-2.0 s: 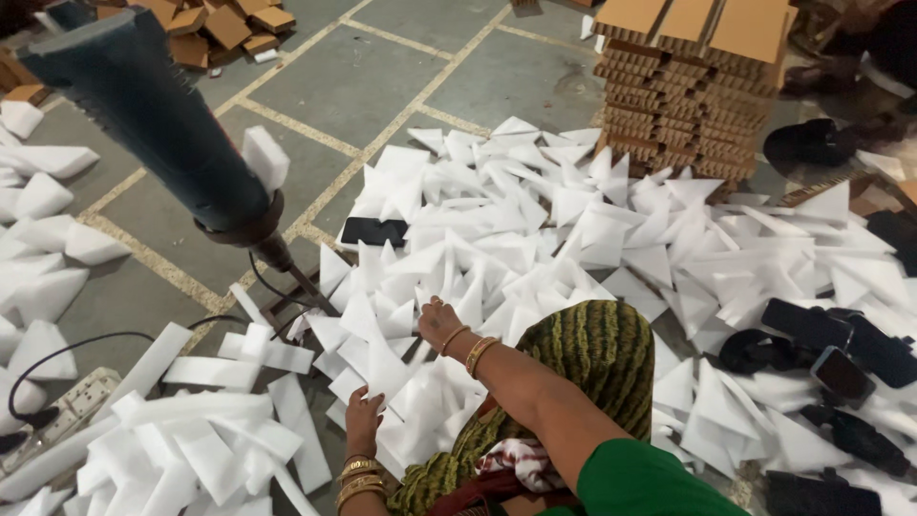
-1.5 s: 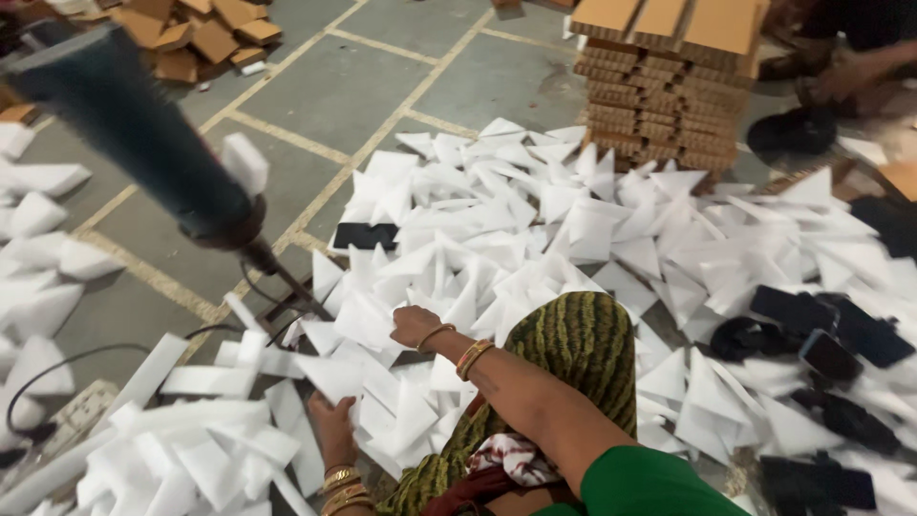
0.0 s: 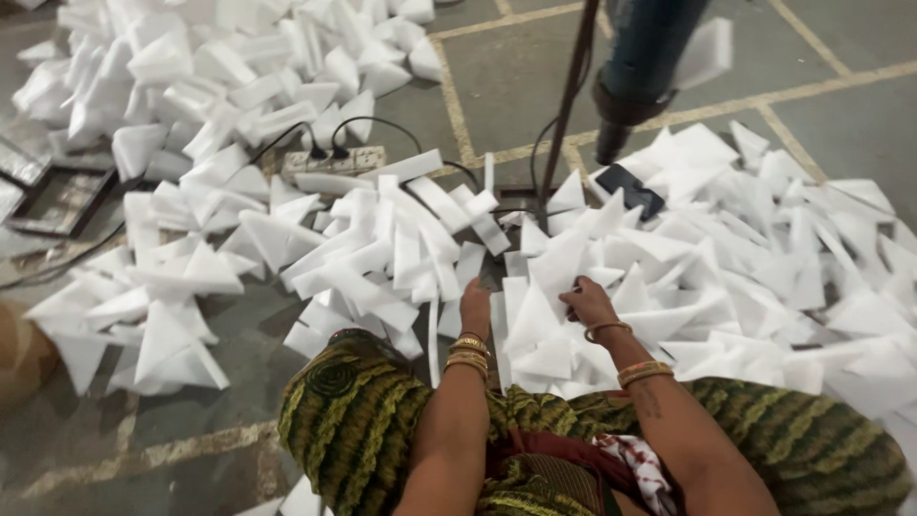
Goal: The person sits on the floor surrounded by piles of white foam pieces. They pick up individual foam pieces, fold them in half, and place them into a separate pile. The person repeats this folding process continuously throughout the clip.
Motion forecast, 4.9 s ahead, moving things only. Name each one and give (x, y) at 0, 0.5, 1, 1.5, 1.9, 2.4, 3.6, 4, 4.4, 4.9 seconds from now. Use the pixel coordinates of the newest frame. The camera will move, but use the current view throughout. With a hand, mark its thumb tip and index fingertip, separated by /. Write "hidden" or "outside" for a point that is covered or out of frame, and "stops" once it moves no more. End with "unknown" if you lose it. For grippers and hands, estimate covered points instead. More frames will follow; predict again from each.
white foam strip: hidden (437, 266) (434, 243) (464, 262) (483, 241) (505, 258) (596, 169) (570, 226) (512, 243) (510, 277)
white foam triangle: (536, 317) (527, 323) (534, 268) (520, 265) (539, 255) (539, 271) (609, 203) (604, 250) (550, 272) (549, 279)
left hand: (487, 284)/(479, 274) (444, 283)/(425, 272) (444, 272)/(424, 256) (450, 258)/(460, 256) (477, 249)/(493, 250) (495, 265)/(516, 251) (582, 169)/(607, 173) (560, 242)/(564, 218) (509, 270)/(509, 245) (495, 270)/(504, 252)
right hand: (560, 294)/(566, 292) (546, 305)/(553, 302) (538, 285)/(542, 292) (532, 278)/(531, 277) (547, 275)/(549, 279) (545, 288)/(551, 294) (633, 204)/(637, 216) (610, 277)/(609, 279) (554, 296)/(555, 298) (554, 294)/(551, 283)

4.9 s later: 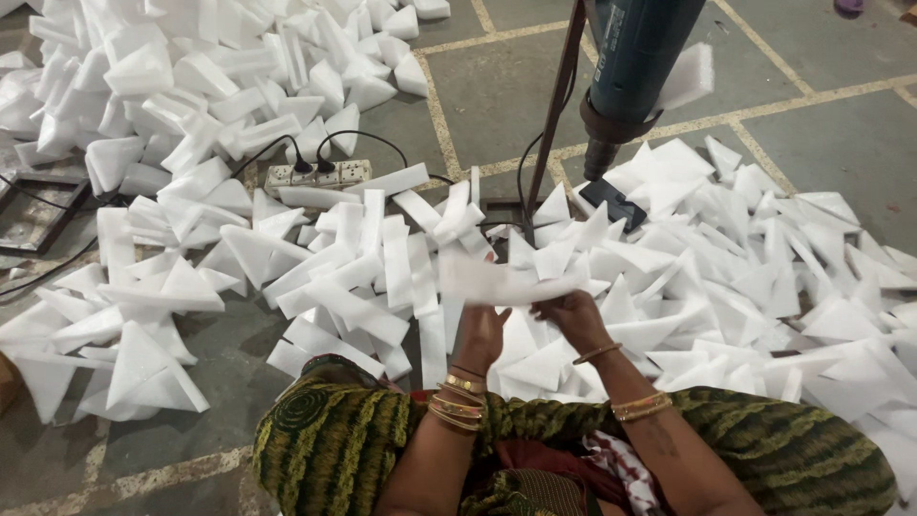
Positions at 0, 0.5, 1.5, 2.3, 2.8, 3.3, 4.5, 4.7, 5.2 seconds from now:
white foam strip: (494, 284) (478, 288) (466, 279) (480, 276) (495, 273) (562, 186) (484, 274) (484, 277) (515, 292)
white foam triangle: (533, 285) (505, 259) (484, 252) (498, 246) (510, 242) (568, 157) (497, 242) (497, 243) (553, 257)
white foam triangle: hidden hidden (536, 300) (517, 291) (529, 287) (580, 213) (521, 292) (522, 291) (512, 318)
left hand: (480, 277)/(488, 260) (476, 280)/(478, 269) (455, 278)/(460, 264) (473, 275)/(478, 256) (487, 270)/(494, 252) (550, 170)/(569, 164) (478, 276)/(480, 253) (488, 278)/(479, 259) (509, 298)/(527, 281)
right hand: (538, 300)/(535, 290) (544, 304)/(547, 287) (555, 310)/(557, 303) (525, 294)/(531, 302) (539, 294)/(542, 301) (599, 207)/(599, 216) (525, 299)/(523, 302) (526, 300)/(525, 307) (573, 283)/(577, 249)

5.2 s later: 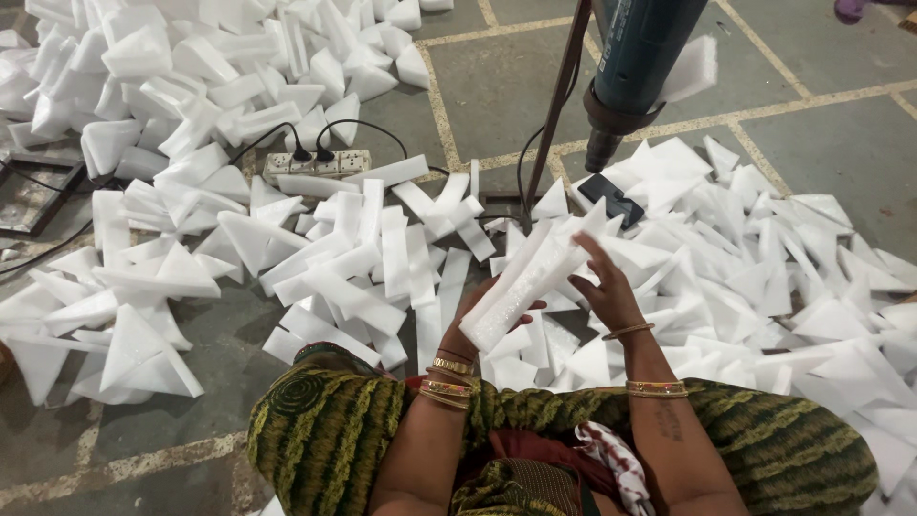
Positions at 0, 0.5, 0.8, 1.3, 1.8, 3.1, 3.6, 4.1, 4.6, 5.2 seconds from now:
white foam strip: (513, 284) (495, 245) (502, 260) (515, 267) (519, 268) (539, 258) (514, 280) (504, 286) (513, 298) (509, 273)
white foam triangle: (552, 251) (490, 253) (502, 257) (525, 267) (529, 269) (548, 256) (523, 280) (514, 281) (521, 290) (521, 254)
white foam triangle: (509, 310) (529, 297) (532, 303) (542, 312) (546, 317) (567, 295) (541, 322) (533, 324) (534, 310) (535, 296)
left hand: (507, 289)/(525, 274) (462, 265)/(439, 243) (488, 265)/(474, 233) (512, 273)/(512, 241) (521, 274)/(517, 243) (550, 265)/(535, 228) (521, 299)/(513, 262) (480, 284)/(484, 254) (489, 284)/(480, 252) (494, 272)/(497, 245)
right hand: (571, 278)/(576, 244) (541, 298)/(549, 263) (539, 291)/(544, 263) (543, 295)/(545, 271) (544, 304)/(550, 272) (562, 285)/(568, 246) (534, 315)/(533, 273) (532, 312)/(534, 274) (540, 317)/(536, 298) (546, 292)/(558, 255)

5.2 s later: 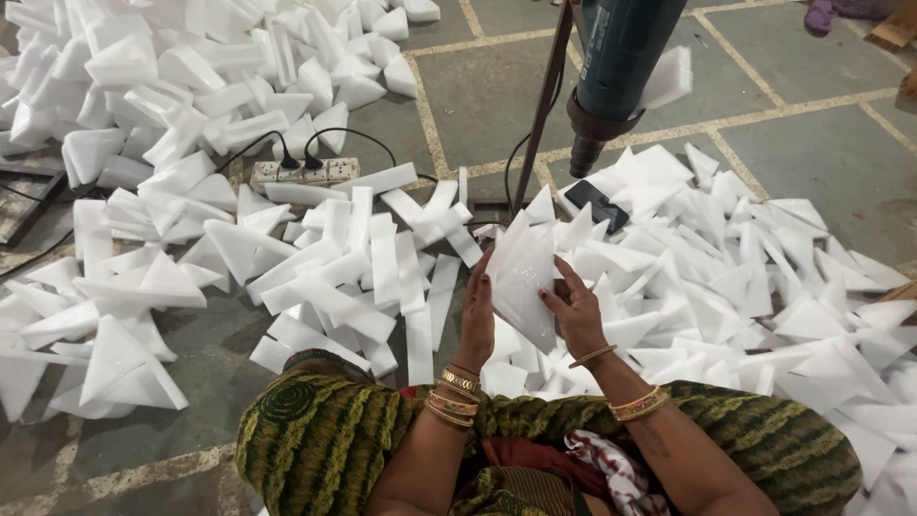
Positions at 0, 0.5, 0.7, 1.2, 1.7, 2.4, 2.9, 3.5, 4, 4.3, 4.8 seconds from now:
white foam strip: (504, 277) (501, 273) (513, 274) (554, 226) (560, 229) (510, 275) (502, 301) (446, 263) hidden hidden hidden
white foam triangle: (516, 258) (513, 265) (523, 267) (567, 221) (570, 226) (520, 271) (513, 295) (454, 259) hidden hidden hidden
white foam triangle: (530, 298) (529, 305) (539, 307) (583, 258) (587, 262) (543, 310) (534, 325) (462, 277) hidden hidden hidden
left hand: (489, 276)/(492, 249) (485, 271)/(496, 247) (500, 273)/(509, 247) (544, 229)/(553, 202) (556, 236)/(560, 205) (510, 284)/(502, 253) (492, 268)/(495, 245) (419, 243)/(419, 241) (442, 272)/(432, 266) (490, 332)/(470, 321) (510, 349)/(489, 316)
right hand: (541, 295)/(551, 259) (539, 302)/(541, 263) (546, 303)/(547, 265) (589, 254)/(591, 219) (592, 252)/(589, 219) (538, 294)/(532, 264) (532, 308)/(519, 281) (552, 313)/(545, 302) (564, 336)/(562, 317) (592, 373)/(588, 346) (566, 376)/(566, 335)

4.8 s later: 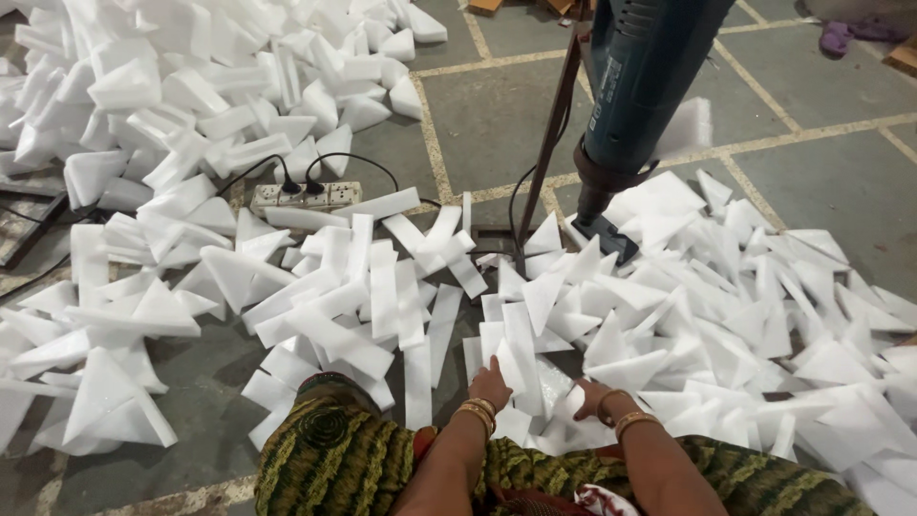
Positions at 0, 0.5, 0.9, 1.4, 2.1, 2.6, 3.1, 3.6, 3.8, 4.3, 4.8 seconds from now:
white foam strip: (496, 351) (496, 351) (496, 351) (496, 351) (489, 356) (447, 314) (443, 341) (453, 329) (474, 329) (487, 328) (504, 320)
white foam triangle: hidden (560, 362) (547, 325) (558, 351) (517, 390) (487, 357) (473, 318) (494, 312) (507, 324) (533, 334) (535, 331)
left hand: (513, 389)/(492, 353) (501, 341)/(487, 322) (490, 348)/(483, 335) (494, 365)/(479, 365) (491, 373)/(483, 367) (454, 322)/(420, 302) (426, 335)/(409, 314) (447, 315)/(469, 309) (462, 315)/(491, 307) (482, 307)/(497, 307) (495, 316)/(493, 293)
right hand: (572, 421)/(572, 375) (553, 365)/(555, 341) (554, 340)/(561, 317) (555, 352)/(562, 336) (521, 384)/(528, 373) (493, 367)/(497, 347) (476, 322)/(488, 311) (511, 317)/(515, 308) (520, 325)/(527, 318) (549, 335)/(551, 324) (545, 332)/(554, 325)

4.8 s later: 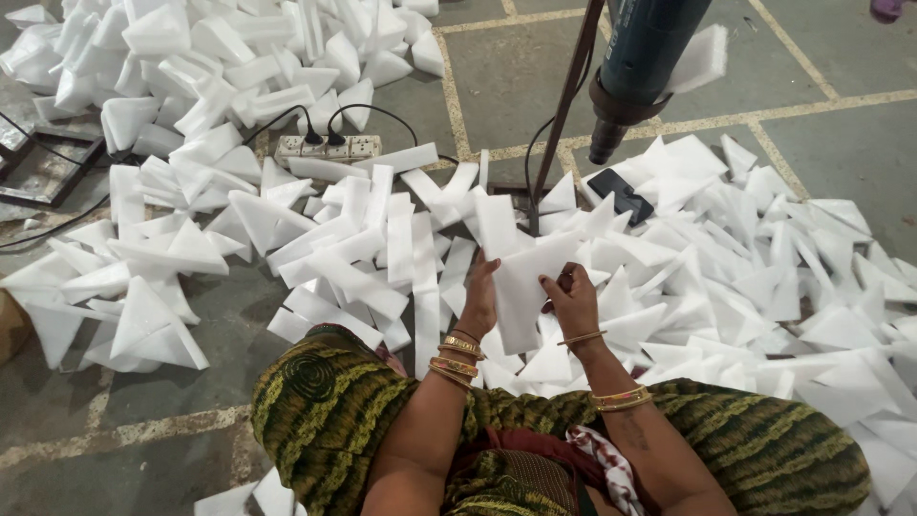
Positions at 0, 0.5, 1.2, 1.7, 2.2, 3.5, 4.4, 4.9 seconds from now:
white foam strip: (504, 265) (503, 274) (500, 271) (501, 273) (511, 273) (568, 199) (479, 258) (478, 278)
white foam triangle: (533, 275) (542, 271) (531, 280) (532, 282) (539, 282) (605, 225) (515, 274) (533, 266)
left hand: (496, 261)/(496, 241) (494, 253)/(497, 235) (488, 257)/(499, 241) (495, 256)/(494, 262) (498, 263)/(503, 259) (547, 190)/(563, 168) (465, 246)/(468, 222) (478, 248)/(492, 241)
right hand: (543, 275)/(552, 270) (555, 272)/(558, 262) (540, 281)/(543, 289) (540, 283)/(546, 293) (546, 284)/(552, 296) (610, 234)/(607, 240) (524, 279)/(524, 277) (542, 267)/(534, 253)

